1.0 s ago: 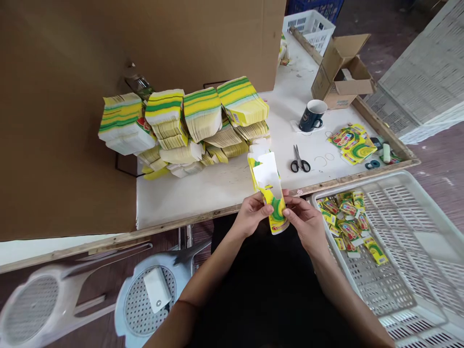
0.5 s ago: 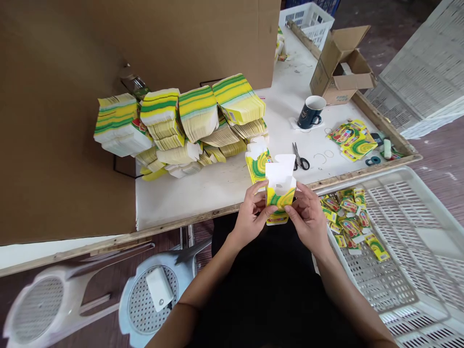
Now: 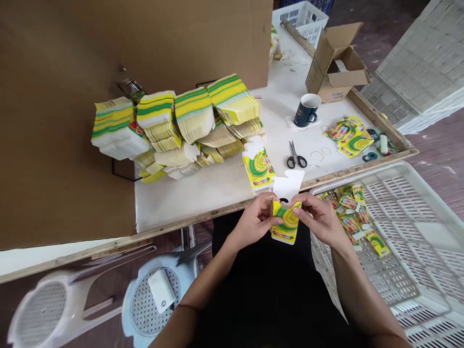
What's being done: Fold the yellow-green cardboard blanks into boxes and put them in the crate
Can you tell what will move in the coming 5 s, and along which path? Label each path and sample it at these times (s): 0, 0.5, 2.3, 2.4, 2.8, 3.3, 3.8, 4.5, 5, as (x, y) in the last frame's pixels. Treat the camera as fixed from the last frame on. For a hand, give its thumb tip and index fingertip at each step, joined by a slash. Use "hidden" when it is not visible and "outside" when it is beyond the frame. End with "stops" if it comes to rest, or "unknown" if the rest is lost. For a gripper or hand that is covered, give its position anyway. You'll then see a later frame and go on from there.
yellow-green cardboard box blank: (258, 165) (258, 165) (257, 167) (258, 165) (261, 180) (269, 184) (266, 193) (278, 200) (285, 215)
left hand: (287, 224)/(278, 205) (288, 215)/(289, 197) unknown
right hand: (294, 209)/(290, 207) (311, 198)/(303, 189) (262, 175)/(272, 171) (266, 176)/(271, 174) (277, 188)/(280, 185) (275, 198)/(275, 200) (275, 201)/(276, 194) (287, 201)/(286, 183) (294, 204)/(290, 206)

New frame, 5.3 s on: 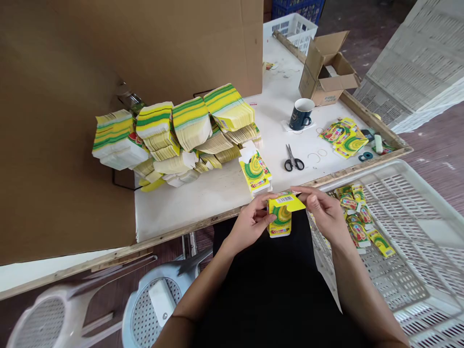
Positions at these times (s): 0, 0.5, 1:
yellow-green cardboard box blank: (281, 216) (283, 214) (294, 220)
left hand: (279, 216)/(277, 198) (284, 214)/(283, 192) (295, 224)/(292, 201)
right hand: (301, 195)/(290, 190) (287, 206)/(287, 190) (299, 205)/(298, 200)

